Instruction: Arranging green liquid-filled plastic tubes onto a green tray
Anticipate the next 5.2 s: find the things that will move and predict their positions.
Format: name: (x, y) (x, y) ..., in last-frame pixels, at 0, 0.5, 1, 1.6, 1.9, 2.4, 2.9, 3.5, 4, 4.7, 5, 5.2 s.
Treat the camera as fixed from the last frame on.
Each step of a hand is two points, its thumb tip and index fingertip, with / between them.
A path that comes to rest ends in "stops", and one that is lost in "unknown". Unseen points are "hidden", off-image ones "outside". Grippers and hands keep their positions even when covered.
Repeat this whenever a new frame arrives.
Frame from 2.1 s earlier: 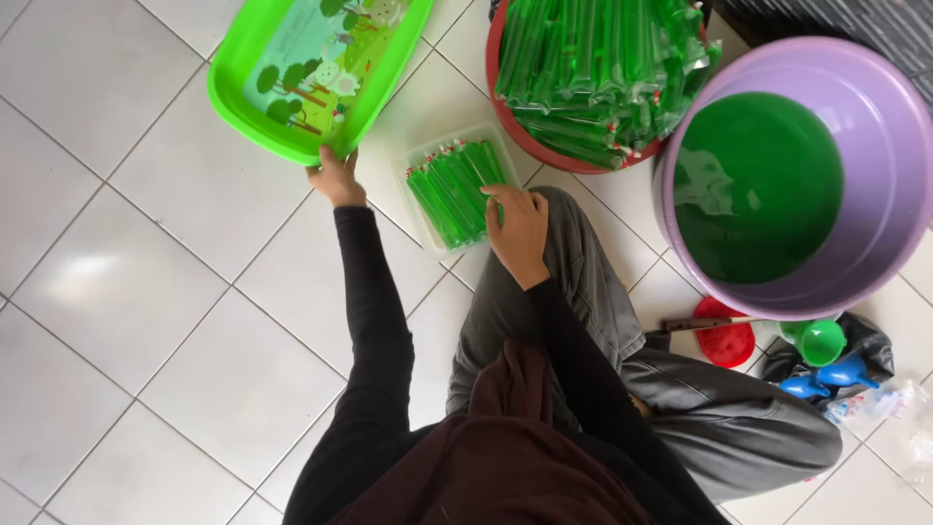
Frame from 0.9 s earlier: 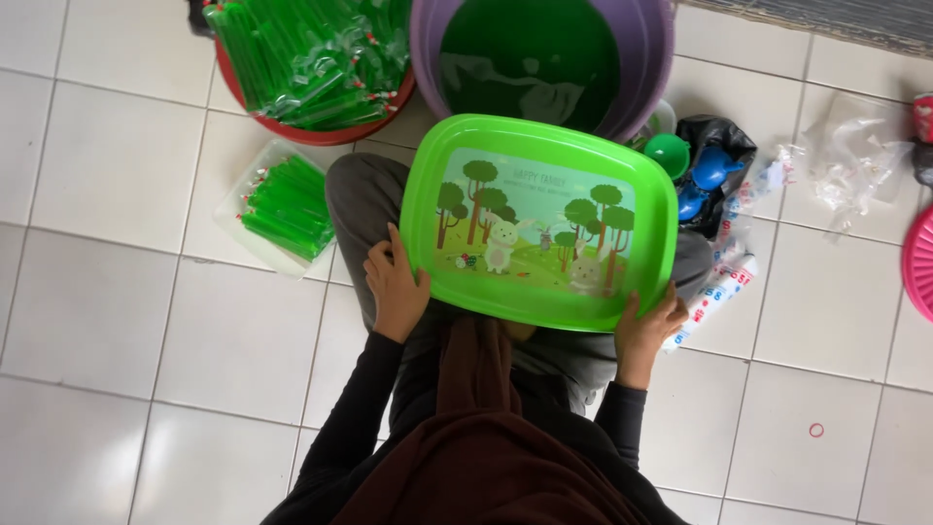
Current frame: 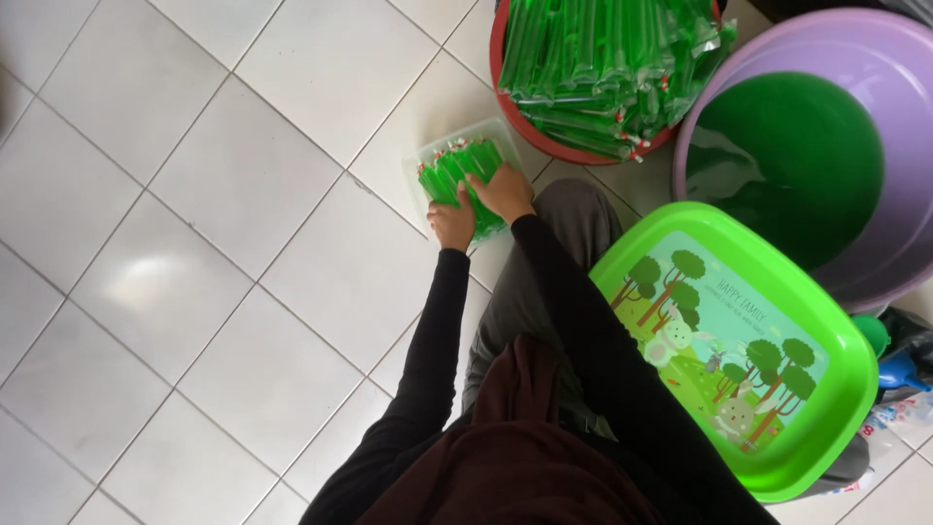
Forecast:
bunch of green liquid-filled tubes: (465, 181) (469, 182) (675, 229) (699, 294) (686, 294) (658, 279) stops
bunch of green liquid-filled tubes: hidden hidden (486, 176) (486, 176) (486, 176) (486, 176) (461, 176) (493, 153) (742, 309) (729, 319) (708, 319) (708, 319)
left hand: (462, 190)/(435, 208) (456, 177)/(432, 182) (667, 243)/(637, 206) (701, 298)/(711, 257) (680, 281)/(682, 237) (480, 192)/(456, 186) (458, 179)/(440, 187) (495, 168)/(478, 152) (740, 333)/(739, 291) (736, 325)/(753, 287) (592, 102)/(584, 78) (566, 8)/(549, 4)
right hand: (463, 177)/(499, 173) (437, 177)/(474, 163) (660, 241)/(682, 223) (710, 316)/(759, 302) (711, 314)/(770, 304) (525, 192)/(521, 174) (471, 158)/(494, 156) (501, 149)/(511, 144) (758, 323)/(770, 317) (737, 330)/(786, 318) (783, 265)/(819, 235) (713, 101)/(730, 70)

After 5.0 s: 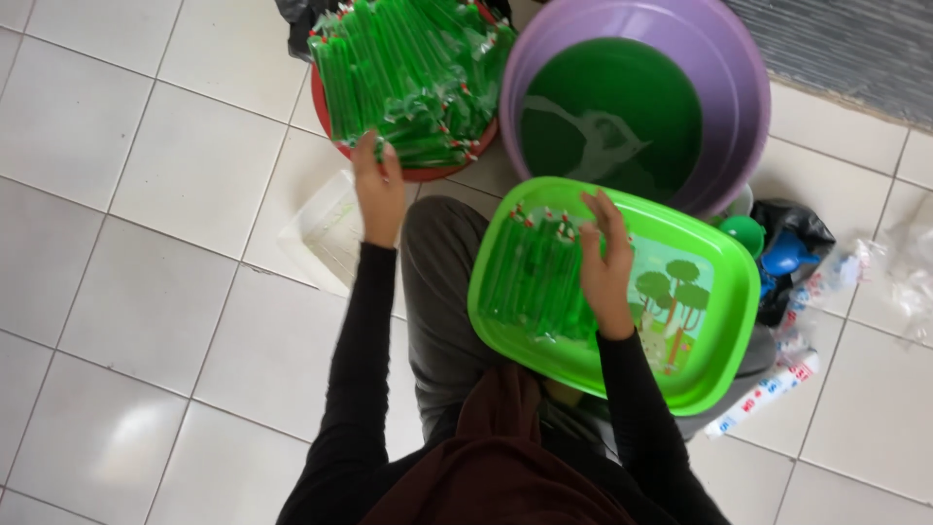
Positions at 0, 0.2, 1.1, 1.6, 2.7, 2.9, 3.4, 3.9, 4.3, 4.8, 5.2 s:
bunch of green liquid-filled tubes: (526, 270) (526, 270) (526, 270) (526, 270) (526, 270) (526, 270) (526, 270) (526, 270) (526, 270) (518, 295) (518, 302)
bunch of green liquid-filled tubes: (582, 286) (582, 286) (582, 286) (582, 286) (582, 286) (582, 286) (582, 286) (580, 298) (585, 301) (572, 320) (570, 322)
bunch of green liquid-filled tubes: hidden (403, 30) (383, 27) (397, 28) (673, 300) (671, 304) (653, 317) (647, 332) (656, 345) stops
left hand: (389, 148)/(375, 132) (350, 78)/(341, 77) (395, 31)/(375, 66) (400, 46)/(370, 70) (638, 320)/(642, 278) (647, 315)/(651, 272) (653, 287)/(659, 261) (656, 282)/(659, 273) (646, 284)/(654, 262) (562, 262)/(562, 241) (549, 256)/(541, 233)
right hand: (585, 226)/(598, 191) (477, 115)/(479, 86) (370, 21)/(434, 36) (395, 41)/(459, 46) (654, 317)/(715, 297) (674, 317)/(713, 292) (693, 289)/(696, 271) (675, 279)/(668, 285) (678, 359)/(713, 340) (592, 268)/(602, 240) (592, 279)/(601, 255)

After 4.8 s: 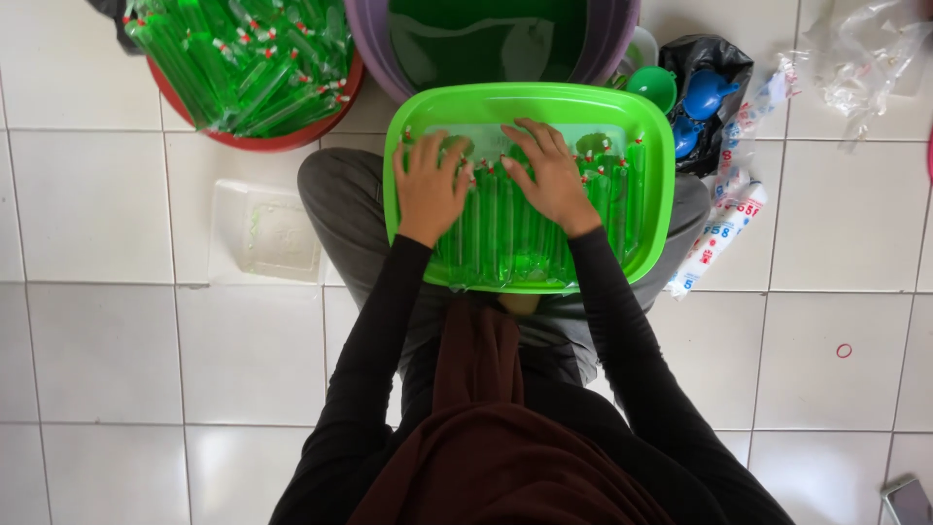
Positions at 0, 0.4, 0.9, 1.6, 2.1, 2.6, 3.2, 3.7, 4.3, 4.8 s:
left hand: (470, 165)/(464, 144) (453, 164)/(439, 142) (466, 189)/(457, 160) (575, 180)/(570, 138) (601, 215)/(594, 171) (584, 216)/(590, 172) (432, 199)/(412, 161) (410, 212)/(387, 175) (498, 226)/(494, 189) (525, 265)/(532, 226)
right hand: (503, 161)/(502, 127) (503, 172)/(504, 144) (465, 278)/(460, 234) (615, 148)/(607, 128) (614, 175)/(607, 156) (620, 183)/(636, 150) (455, 230)/(477, 188) (474, 223)/(490, 186) (511, 230)/(538, 201) (527, 237)/(543, 205)

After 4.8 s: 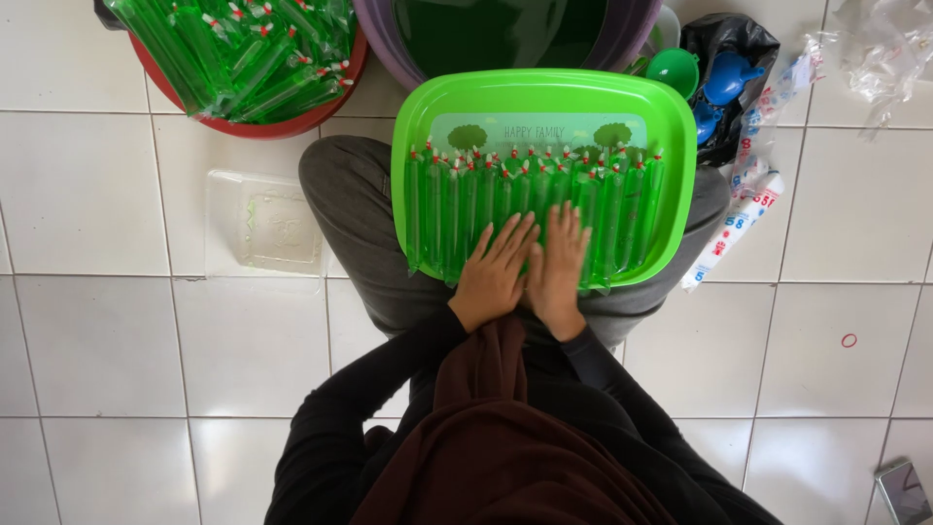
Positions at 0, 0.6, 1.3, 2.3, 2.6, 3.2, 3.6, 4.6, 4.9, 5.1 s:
bunch of green liquid-filled tubes: (604, 219) (604, 219) (604, 219) (602, 220) (571, 215) stops
small bunch of green tubes: hidden hidden hidden (160, 48) (160, 48) (167, 27) (151, 26) (451, 215) (568, 237) (612, 225)
pair of green tubes: hidden hidden hidden hidden hidden hidden (264, 56) (513, 232) (637, 232) (648, 220)
left hand: (534, 267)/(542, 228) (504, 283)/(489, 218) (500, 251)/(496, 214) (622, 207)/(637, 174) (376, 142)/(364, 106) (228, 41)/(147, 39) (197, 49)/(145, 45) (472, 254)/(446, 199) (574, 271)/(549, 219) (630, 259)/(593, 205)
right hand: (536, 238)/(553, 205) (555, 241)/(570, 203) (651, 225)/(663, 199) (616, 218)/(647, 181) (509, 175)/(518, 126) (222, 92)/(205, 70) (273, 88)/(255, 54) (549, 225)/(530, 195) (670, 199)/(664, 203) (650, 203)/(638, 176)

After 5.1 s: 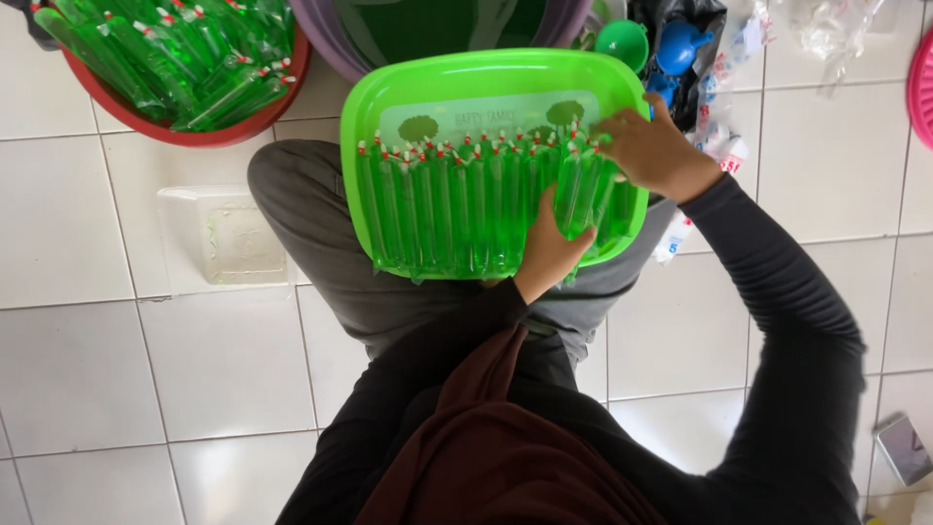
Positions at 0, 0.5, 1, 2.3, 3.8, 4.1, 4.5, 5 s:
small bunch of green tubes: (579, 204) (579, 183) (575, 192) (570, 197) (588, 202) stops
pair of green tubes: (618, 197) (616, 165) (616, 166) (612, 184) (624, 190) stops
left hand: (601, 237)/(560, 186) (580, 215)/(557, 172) (567, 220)/(576, 171) (622, 141)/(617, 125) (620, 151)/(624, 115) (457, 112)/(471, 82) (164, 52)/(168, 35) outside
right hand: (619, 180)/(605, 153) (601, 206)/(608, 189) (573, 237)/(584, 222) (628, 204)/(638, 172) (632, 210)/(635, 181) (574, 151)/(570, 114) (266, 42)/outside outside

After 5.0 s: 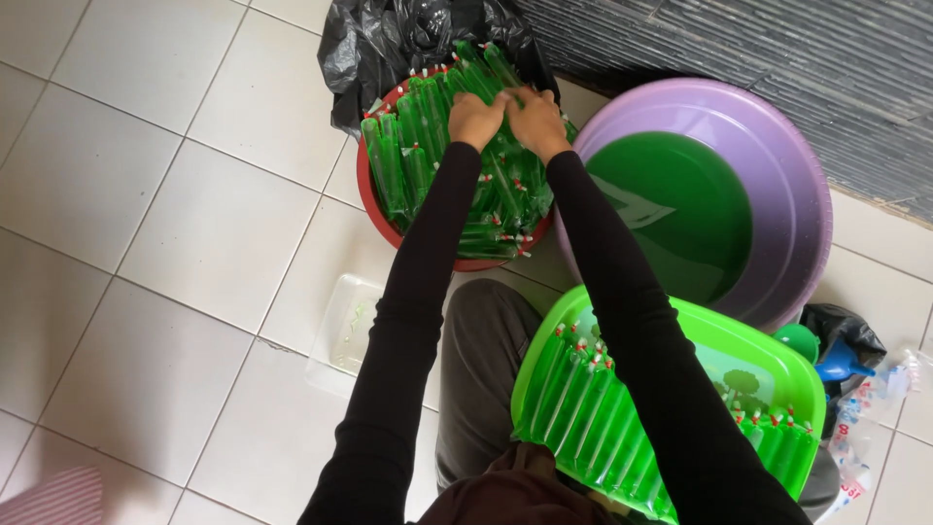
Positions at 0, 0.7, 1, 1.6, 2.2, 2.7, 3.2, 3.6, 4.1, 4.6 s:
small bunch of green tubes: (488, 99) (469, 141) (595, 236) (692, 362) (691, 371) (669, 364) stops
small bunch of green tubes: hidden hidden hidden hidden hidden hidden hidden hidden (536, 182) (515, 179)
left hand: (506, 91)/(465, 101) (475, 131)/(471, 124) (636, 233)/(579, 160) (659, 360)/(706, 327) (668, 356)/(714, 348) (609, 358)/(642, 326) (608, 356)/(637, 332) (588, 332)/(598, 306) (484, 221)/(487, 205) (499, 214)/(496, 188)
right hand: (507, 95)/(505, 92) (544, 143)/(548, 142) (682, 321)/(680, 280) (704, 406)/(711, 392) (732, 389)/(741, 362) (709, 383)/(718, 350) (716, 375)/(710, 349) (701, 341)/(705, 327) (499, 203)/(534, 154) (505, 204)/(505, 162)

